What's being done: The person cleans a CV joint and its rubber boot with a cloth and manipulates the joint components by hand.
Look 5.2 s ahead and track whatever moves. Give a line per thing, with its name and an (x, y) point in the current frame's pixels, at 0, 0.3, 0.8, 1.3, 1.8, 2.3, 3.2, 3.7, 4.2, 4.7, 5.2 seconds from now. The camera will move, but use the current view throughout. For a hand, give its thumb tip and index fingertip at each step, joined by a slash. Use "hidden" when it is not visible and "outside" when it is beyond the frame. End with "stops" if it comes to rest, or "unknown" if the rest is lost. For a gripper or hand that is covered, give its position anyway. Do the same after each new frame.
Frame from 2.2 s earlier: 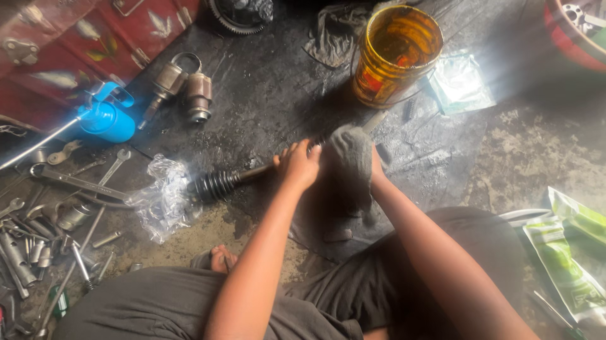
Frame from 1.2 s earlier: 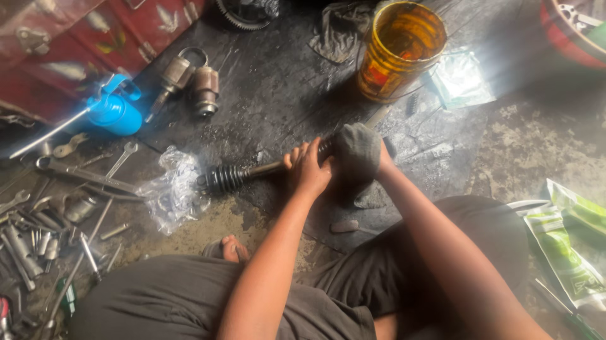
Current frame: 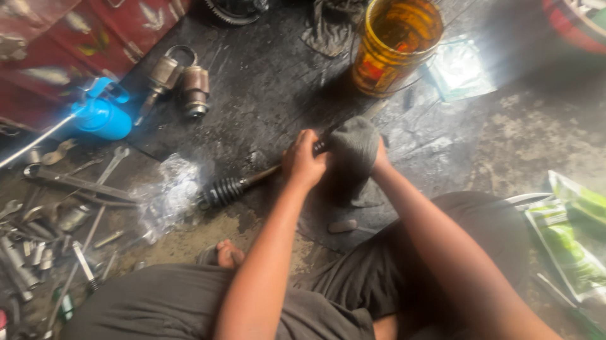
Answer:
CV axle shaft with black rubber boots: (282, 168) (283, 167) (285, 178) (289, 168) (289, 171) (295, 171) (293, 176) (291, 174) (292, 174) (288, 173) (289, 168)
grey wiping cloth: (354, 151) (358, 155) (361, 168) (358, 149) (365, 145) (362, 147) (365, 154) (367, 151) (364, 154) (382, 142) (417, 122)
left hand: (327, 153)/(315, 139) (322, 157)/(319, 142) (325, 167)/(320, 142) (337, 175)/(326, 137) (319, 154)/(323, 130) (334, 162)/(334, 138) (330, 166)/(327, 134) (329, 165)/(326, 132) (332, 169)/(328, 132) (340, 159)/(325, 130) (339, 153)/(323, 124)
right hand: (341, 137)/(345, 131) (348, 145)/(351, 137) (350, 156)/(355, 149) (348, 136)/(349, 135) (352, 126)/(352, 121) (356, 130)/(362, 130) (341, 155)/(338, 147) (356, 146)/(346, 146) (345, 162)/(336, 150) (353, 152)/(347, 143) (422, 106)/(424, 92)

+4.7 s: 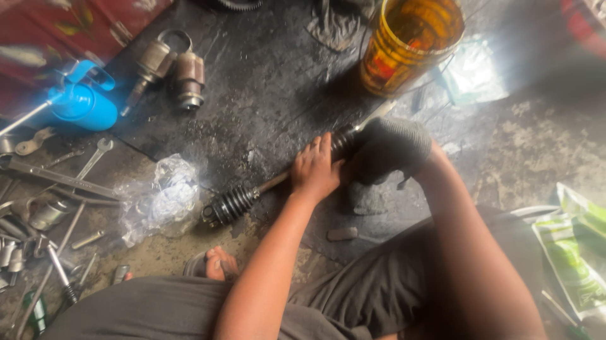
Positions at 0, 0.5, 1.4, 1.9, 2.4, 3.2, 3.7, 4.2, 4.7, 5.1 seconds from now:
grey wiping cloth: (390, 148) (424, 128) (361, 158) (356, 144) (358, 138) (362, 144) (363, 148) (356, 142) (352, 145) (350, 142)
left hand: (340, 163)/(326, 131) (340, 156)/(324, 125) (339, 145)/(325, 134) (341, 149)/(326, 132) (345, 154)/(330, 132) (328, 159)/(326, 132) (345, 159)/(326, 147) (323, 162)/(321, 141) (326, 161)/(316, 144) (322, 161)/(318, 147)
right hand: (359, 159)/(352, 148) (430, 110)/(433, 96) (376, 143)/(370, 137) (371, 141)/(373, 139) (369, 133)/(376, 127) (369, 139)/(372, 134) (369, 139)/(373, 134) (358, 143)/(364, 141) (355, 146)/(358, 140) (347, 148)/(359, 139)

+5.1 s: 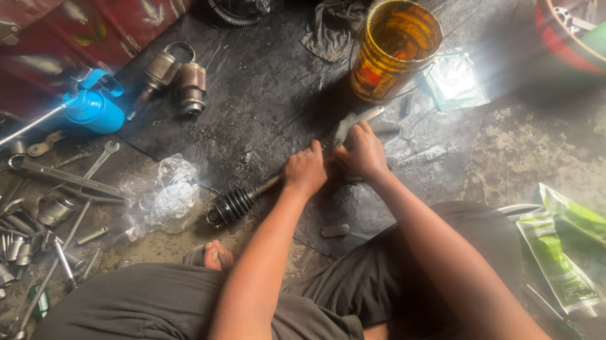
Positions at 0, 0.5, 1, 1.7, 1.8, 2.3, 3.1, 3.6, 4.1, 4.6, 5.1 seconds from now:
grey wiping cloth: (344, 142) (340, 148) (340, 148) (344, 151) (348, 154) (351, 157) (359, 159) (354, 160) (360, 167) (351, 157) (345, 156)
left hand: (317, 161)/(314, 148) (329, 159)/(315, 144) (331, 160)/(314, 148) (328, 161)/(314, 142) (325, 164)/(314, 143) (323, 166)/(314, 144) (327, 163)/(316, 142) (324, 165)/(317, 143) (330, 157)/(311, 135) (329, 162)/(321, 134) (325, 164)/(320, 133)
right hand: (340, 148)/(352, 139) (343, 139)/(353, 139) (340, 138)/(351, 139) (342, 138)/(351, 138) (344, 142)/(351, 140) (348, 142)/(353, 141) (358, 152)/(355, 149) (344, 133)/(356, 145) (349, 154)/(353, 154) (344, 135)/(350, 147) (345, 132)/(351, 141)

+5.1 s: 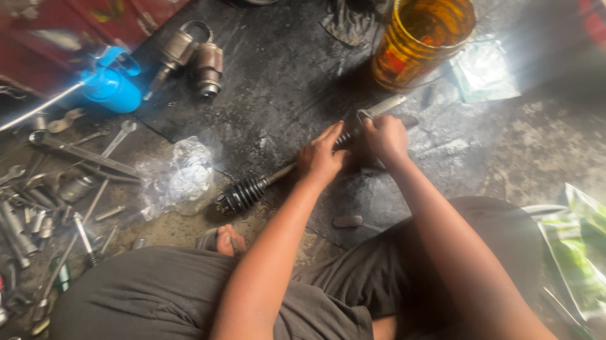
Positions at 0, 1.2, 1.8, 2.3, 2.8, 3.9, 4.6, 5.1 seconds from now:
grey wiping cloth: (365, 144) (368, 141) (369, 136) (371, 150) (373, 149) (371, 152) (378, 161) (385, 165)
left hand: (345, 152)/(341, 119) (351, 151)/(342, 124) (354, 143)/(342, 130) (355, 147)/(347, 124) stops
right hand: (368, 119)/(373, 130) (364, 141)/(377, 142) (368, 142)/(377, 144) (365, 150)/(376, 147) (364, 127)/(378, 134) (359, 126)/(373, 125) (359, 133)/(370, 127) (365, 136)/(368, 130)

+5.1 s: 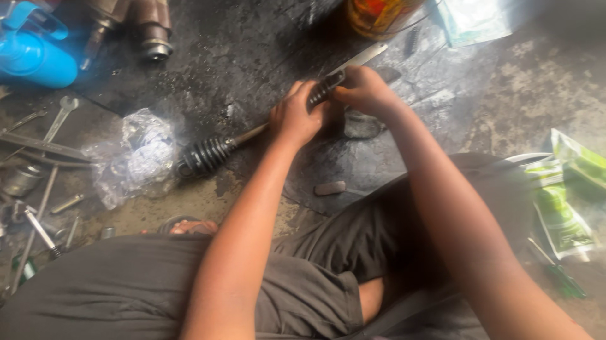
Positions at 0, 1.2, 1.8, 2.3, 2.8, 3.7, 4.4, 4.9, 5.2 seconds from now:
grey wiping cloth: (360, 121) (351, 118) (359, 116) (356, 111) (385, 45) (347, 110) (351, 108) (347, 84) (344, 72)
left hand: (325, 105)/(316, 83) (331, 109)/(315, 89) (325, 107)/(300, 87) (320, 102)/(299, 83) (321, 94)/(294, 82) (311, 104)/(302, 90) (315, 108)/(302, 95) (319, 97)/(295, 86) (317, 75)/(300, 54)
right hand: (337, 91)/(340, 85) (335, 88)/(346, 93) (349, 98)/(345, 93) (343, 79)/(346, 76) (416, 20)/(404, 7) (340, 96)/(336, 90) (337, 80)/(336, 78) (341, 57)/(345, 52) (358, 44)/(338, 42)

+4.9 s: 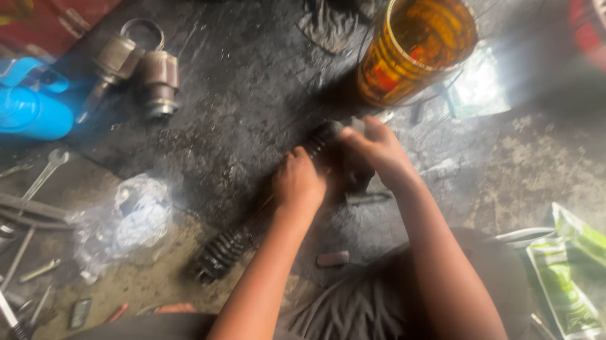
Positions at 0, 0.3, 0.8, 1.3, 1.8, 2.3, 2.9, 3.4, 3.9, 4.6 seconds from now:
CV axle shaft with black rubber boots: (271, 197) (267, 209) (268, 218) (273, 205) (271, 208) (268, 211) (270, 214) (265, 218) (273, 215) (274, 218)
grey wiping cloth: (356, 161) (356, 155) (345, 172) (351, 167) hidden hidden hidden hidden hidden hidden
left hand: (325, 170)/(299, 156) (327, 155)/(309, 132) (319, 152)/(316, 149) (318, 152)/(305, 130) (311, 147)/(305, 138) (317, 161)/(309, 149) (322, 172)/(304, 151) (323, 174)/(304, 147) (327, 181)/(314, 152) (323, 190)/(315, 155)
right hand: (350, 134)/(354, 128) (373, 130)/(351, 125) (350, 169)/(337, 136) (354, 131)/(355, 127) (324, 153)/(318, 143) (332, 169)/(323, 149) (329, 170)/(322, 145) (344, 183)/(326, 151) (340, 182)/(335, 157) (334, 187)/(329, 157)

